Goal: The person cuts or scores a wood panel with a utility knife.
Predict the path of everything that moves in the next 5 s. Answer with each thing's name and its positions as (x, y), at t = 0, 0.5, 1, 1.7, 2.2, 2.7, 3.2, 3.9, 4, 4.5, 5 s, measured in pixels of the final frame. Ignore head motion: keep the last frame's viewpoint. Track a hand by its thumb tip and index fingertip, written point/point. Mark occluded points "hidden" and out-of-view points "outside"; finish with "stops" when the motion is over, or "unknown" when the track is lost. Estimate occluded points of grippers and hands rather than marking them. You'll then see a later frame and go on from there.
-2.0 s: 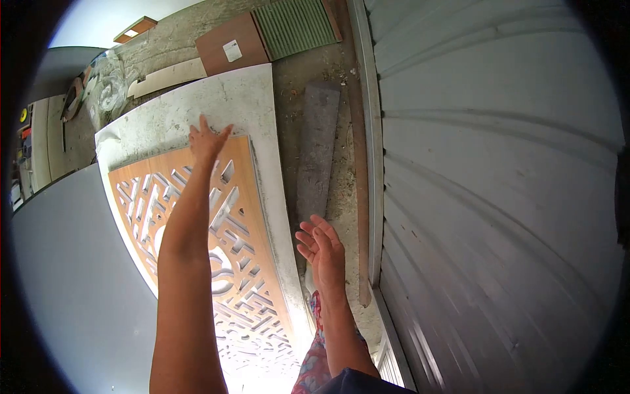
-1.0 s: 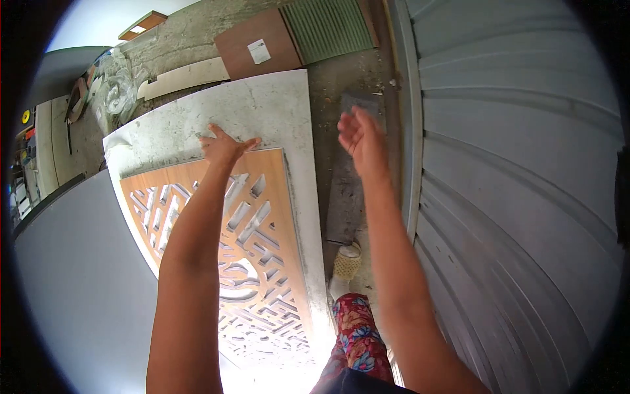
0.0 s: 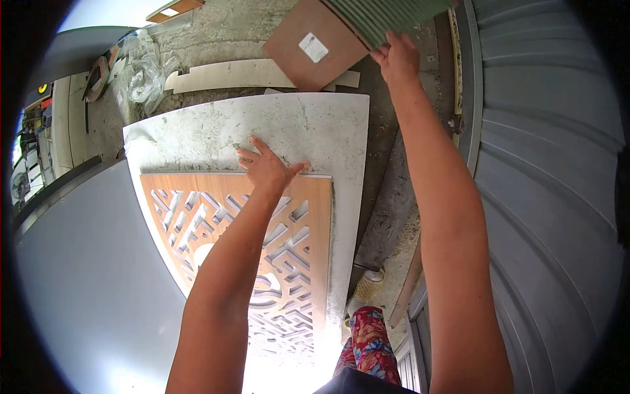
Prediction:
brown wood panel with green grooved section: (354, 25) (489, 103) (394, 297) (338, 377) outside outside outside outside outside outside outside
left hand: (304, 167)/(250, 139) (305, 167)/(249, 140) (284, 283)/(312, 277) outside outside outside outside outside outside outside outside
right hand: (388, 28)/(387, 27) (526, 192)/(520, 172) (428, 346)/(421, 343) outside/(390, 387) outside outside outside outside outside outside outside

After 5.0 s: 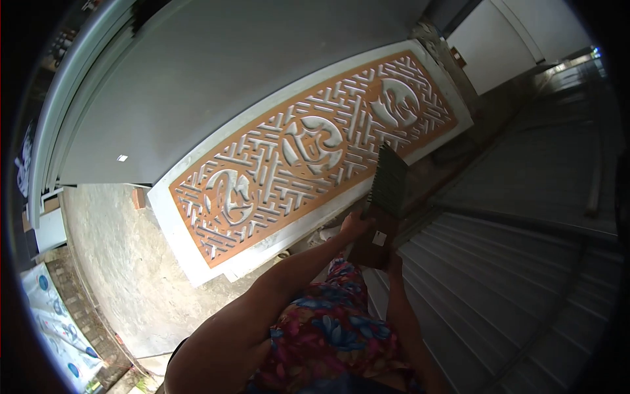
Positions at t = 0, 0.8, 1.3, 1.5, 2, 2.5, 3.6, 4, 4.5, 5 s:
brown wood panel with green grooved section: (382, 209) (287, 233) (296, 257) (300, 267) (294, 282) (269, 293) (249, 338) (239, 349) (177, 329) (149, 311)
left hand: (374, 221)/(363, 211) (265, 252)/(263, 239) (278, 275)/(278, 262) (283, 282)/(281, 270) (280, 297)/(280, 287) (250, 312)/(251, 300) (226, 357)/(227, 345) (218, 362)/(220, 352) (167, 342)/(169, 334) (142, 325)/(145, 319)
right hand: (389, 245)/(385, 249) (310, 270)/(312, 262) (306, 296)/(311, 288) (310, 302)/(309, 298) (299, 314)/(295, 313) (278, 321)/(280, 319) (263, 354)/(264, 345) (250, 362)/(245, 355) (198, 351)/(199, 342) (172, 328)/(176, 324)

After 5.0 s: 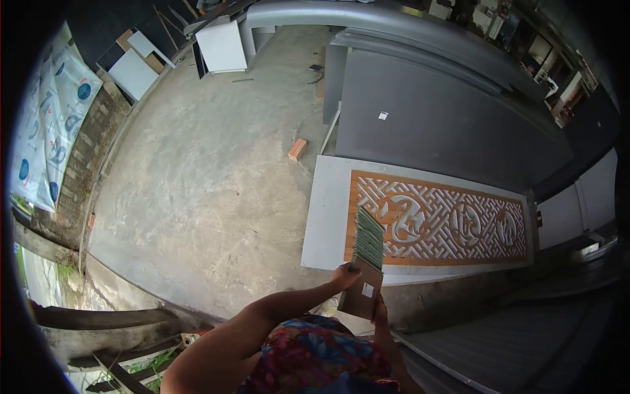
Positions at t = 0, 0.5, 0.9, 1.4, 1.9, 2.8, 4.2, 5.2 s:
brown wood panel with green grooved section: (365, 263) (312, 236) (286, 222) (294, 202) (301, 156) (243, 116) (293, 34) (311, 12)
left hand: (361, 272)/(355, 268) (299, 239)/(299, 238) (272, 215)/(273, 214) (278, 197)/(281, 197) (290, 147)/(293, 148) (240, 107)/(246, 112) (289, 29)/(290, 32) (305, 8)/(306, 11)
right hand: (379, 292)/(369, 291) (328, 266)/(326, 270) (294, 258)/(296, 253) (294, 235)/(296, 236) (287, 180)/(289, 186) (215, 126)/(217, 131) (282, 38)/(281, 44) (304, 16)/(303, 21)

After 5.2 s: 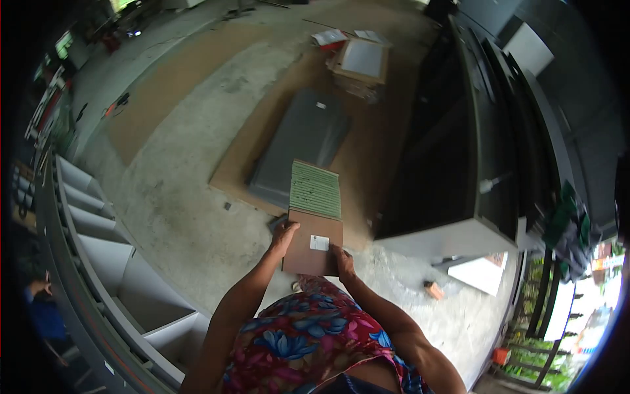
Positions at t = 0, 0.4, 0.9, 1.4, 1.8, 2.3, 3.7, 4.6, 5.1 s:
brown wood panel with green grooved section: (315, 217) (269, 175) (197, 144) (164, 117) (169, 81) (173, 71) (201, 29) (211, 20) (210, 20)
left hand: (298, 225)/(298, 225) (253, 181)/(254, 184) (180, 146)/(182, 149) (152, 122)/(155, 125) (158, 85)/(159, 90) (165, 71)/(166, 75) (194, 32)/(196, 35) (206, 21)/(205, 24) (205, 19)/(204, 23)
right hand: (336, 244)/(331, 247) (291, 200)/(291, 204) (208, 169)/(211, 173) (172, 129)/(175, 136) (177, 91)/(180, 98) (182, 77)/(183, 84) (208, 29)/(207, 34) (213, 21)/(211, 25) (217, 20)/(214, 24)

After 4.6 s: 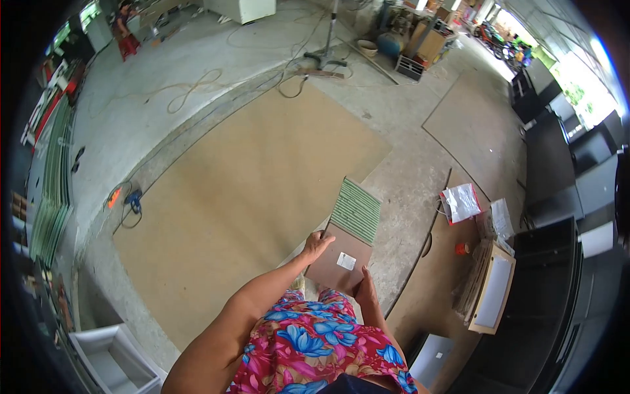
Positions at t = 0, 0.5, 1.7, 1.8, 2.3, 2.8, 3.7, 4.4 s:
brown wood panel with green grooved section: (348, 236) (335, 205) (343, 192) (342, 192) (334, 193) (305, 192) (267, 200) (276, 197)
left hand: (333, 238)/(328, 242) (323, 208)/(319, 214) (333, 195)/(329, 201) (333, 196)/(329, 202) (324, 200)/(321, 205) (298, 198)/(294, 206) (263, 206)/(262, 211) (269, 203)/(269, 207)
right hand: (364, 267)/(352, 264) (358, 230)/(348, 232) (366, 216)/(355, 222) (366, 214)/(355, 220) (358, 213)/(349, 223) (330, 213)/(328, 221) (289, 217)/(291, 224) (303, 232)/(300, 219)

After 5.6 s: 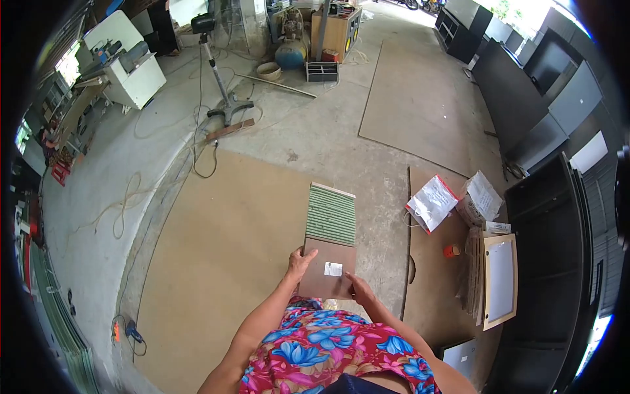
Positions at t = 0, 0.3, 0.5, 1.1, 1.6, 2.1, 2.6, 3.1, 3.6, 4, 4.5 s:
brown wood panel with green grooved section: (329, 241) (339, 207) (343, 178) (361, 132) (376, 99) (362, 64) (369, 50) (356, 44) (345, 45) (340, 44) (337, 46)
left hand: (316, 251)/(314, 249) (327, 208)/(324, 209) (330, 181)/(328, 183) (353, 130)/(349, 134) (371, 93)/(369, 98) (354, 62)/(351, 69) (278, 62)/(279, 65) (217, 22)/(215, 23) (200, 14)/(193, 17) stops
right hand: (349, 271)/(346, 282) (354, 238)/(353, 249) (355, 205)/(351, 216) (372, 153)/(368, 157) (395, 115)/(392, 122) (380, 73)/(375, 80) (381, 55)/(378, 62) (367, 46)/(366, 54) (351, 46)/(349, 54) (345, 46)/(344, 53) (342, 48)/(341, 56)

